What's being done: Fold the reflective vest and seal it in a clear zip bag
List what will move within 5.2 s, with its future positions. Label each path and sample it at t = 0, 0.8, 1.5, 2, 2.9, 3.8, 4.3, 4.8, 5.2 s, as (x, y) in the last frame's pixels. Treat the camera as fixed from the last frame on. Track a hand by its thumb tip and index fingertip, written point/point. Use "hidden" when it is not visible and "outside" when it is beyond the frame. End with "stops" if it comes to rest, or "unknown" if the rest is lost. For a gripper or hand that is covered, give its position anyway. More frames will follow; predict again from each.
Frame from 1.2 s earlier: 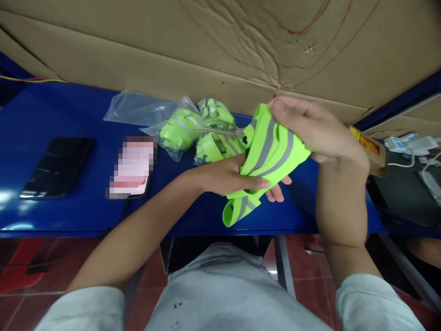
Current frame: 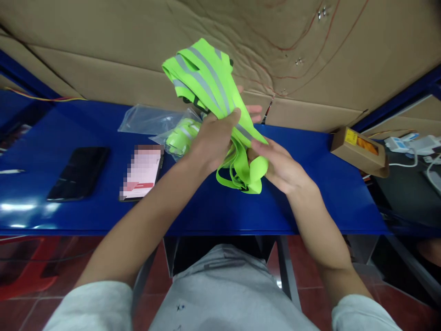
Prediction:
neon green reflective vest: (219, 106) (202, 97) (242, 123) (249, 169) (256, 172) (232, 142) (232, 140) (225, 133) (256, 167)
left hand: (250, 106)/(250, 82) (227, 89)/(217, 49) (263, 139)/(273, 130) (269, 178)/(277, 177) (272, 181)/(267, 168) (247, 143)/(241, 136) (241, 137)/(238, 133) (242, 137)/(238, 132) (267, 172)/(264, 164)
right hand: (247, 139)/(241, 142) (263, 145)/(255, 146) (293, 132)/(285, 102) (262, 151)/(251, 133) (261, 142)/(252, 144) (248, 184)/(238, 185) (257, 190)/(240, 183) (273, 186)/(264, 173) (247, 153)/(252, 142)

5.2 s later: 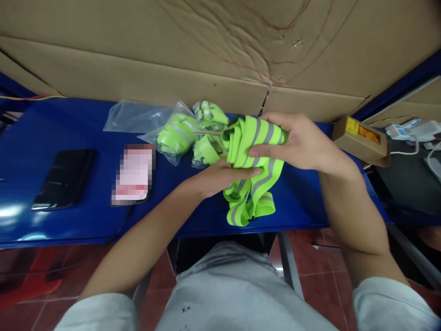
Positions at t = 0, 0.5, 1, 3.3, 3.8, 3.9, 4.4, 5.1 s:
neon green reflective vest: (254, 164) (257, 157) (253, 168) (256, 160) (249, 171) (250, 173) (280, 141) (299, 173)
clear zip bag: (138, 118) (138, 118) (138, 118) (138, 118) (138, 118) (138, 118) (142, 117) (217, 185)
left hand: (266, 169)/(263, 159) (269, 183)/(266, 172) (263, 182)/(261, 174) (270, 164)/(248, 138) (263, 158)/(240, 158) (268, 162)/(246, 161) (133, 112)/(108, 119) (251, 210)/(271, 188)
right hand: (243, 150)/(249, 136) (248, 140)/(256, 139) (247, 156)/(242, 146) (261, 140)/(250, 153) (238, 188)/(244, 148) (242, 188)/(246, 156) (277, 140)/(279, 128) (298, 179)/(293, 156)

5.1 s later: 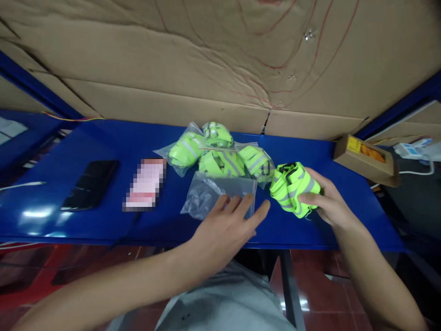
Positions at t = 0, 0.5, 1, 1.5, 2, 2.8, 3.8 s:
neon green reflective vest: (295, 189) (288, 215) (271, 223) (259, 207) (251, 200) (211, 205) (232, 208)
clear zip bag: (217, 197) (222, 215) (216, 210) (215, 205) (213, 204) (212, 205) (235, 204)
left hand: (248, 223)/(266, 202) (249, 250)/(263, 200) (259, 245)/(269, 199) (258, 232)/(256, 184) (256, 219)/(252, 181) (268, 234)/(275, 180) (239, 179)/(246, 190)
right hand: (294, 194)/(290, 172) (292, 225)/(286, 198) (274, 231)/(261, 206) (260, 212)/(254, 192) (252, 201)/(250, 189) (251, 226)/(242, 215) (263, 190)/(263, 184)

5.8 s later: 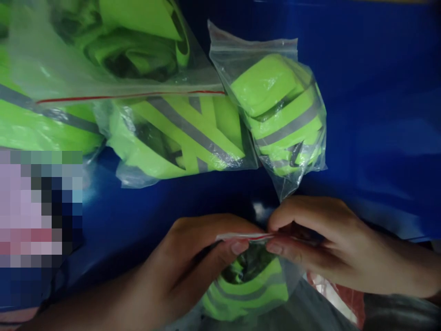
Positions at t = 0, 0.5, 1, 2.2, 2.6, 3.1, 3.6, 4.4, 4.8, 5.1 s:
neon green reflective vest: (247, 287) (245, 294) (244, 261) (257, 262) (259, 258) (264, 263) (274, 272) (266, 287) (279, 307) (278, 308)
clear zip bag: (249, 279) (249, 285) (245, 255) (263, 254) (264, 250) (266, 255) (268, 262) (266, 274) (279, 293) (279, 294)
left hand: (239, 240)/(276, 238) (248, 240)/(256, 240) (247, 237)/(260, 245) (237, 223)/(249, 225) (233, 224)/(243, 220) unknown
right hand: (268, 245)/(273, 244) (264, 249)/(265, 245) (263, 263)/(267, 248) outside outside unknown

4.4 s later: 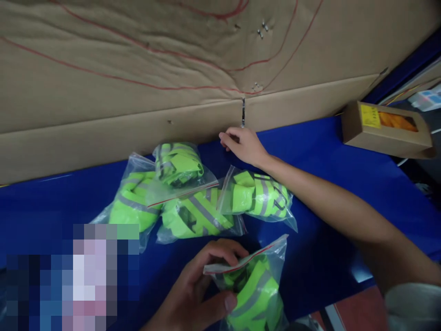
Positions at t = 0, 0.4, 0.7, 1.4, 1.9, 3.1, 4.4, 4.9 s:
neon green reflective vest: (254, 294) (264, 311) (264, 313) (232, 278) (221, 287) (219, 293) (221, 314) (296, 143)
clear zip bag: (252, 285) (262, 300) (264, 301) (231, 270) (223, 278) (221, 286) (225, 306) (300, 144)
left hand: (237, 295)/(235, 271) (247, 315)/(245, 284) (250, 323)/(246, 292) (198, 251)/(200, 238) (191, 242)/(197, 243) (200, 258)/(211, 257) (237, 267)/(240, 272) (214, 272)/(228, 264)
right hand: (217, 132)/(223, 146) (214, 125)/(218, 139) (214, 138)/(216, 151) (256, 233)/(255, 227) (256, 243)/(259, 246) (260, 260)/(262, 260) (244, 276)/(243, 277) (333, 137)/(332, 150)

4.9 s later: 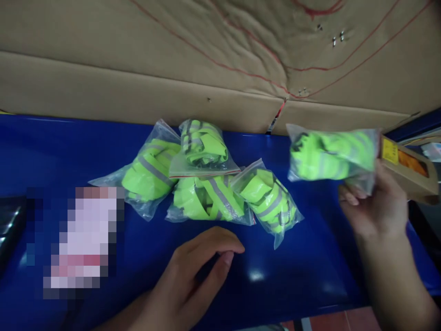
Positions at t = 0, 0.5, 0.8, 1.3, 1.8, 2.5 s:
neon green reflective vest: (331, 155) (306, 164) stops
clear zip bag: (333, 157) (310, 168) stops
bagged green reflective vest: (269, 200) (269, 200) (267, 192) (277, 167) (279, 171) (279, 171)
neon green reflective vest: (204, 144) (204, 144) (204, 144) (204, 157) (243, 188) (245, 189)
clear zip bag: (204, 152) (204, 152) (204, 152) (203, 166) (250, 197) (250, 197)
left hand: (226, 256)/(243, 251) (204, 229)/(224, 216) (205, 190)/(211, 171) (193, 190)/(202, 185) unknown
right hand: (369, 159)/(363, 171) (305, 245)/(293, 235) (270, 234)/(265, 230) (272, 211)/(269, 194) (273, 242)/(272, 238) (267, 242)/(266, 245)

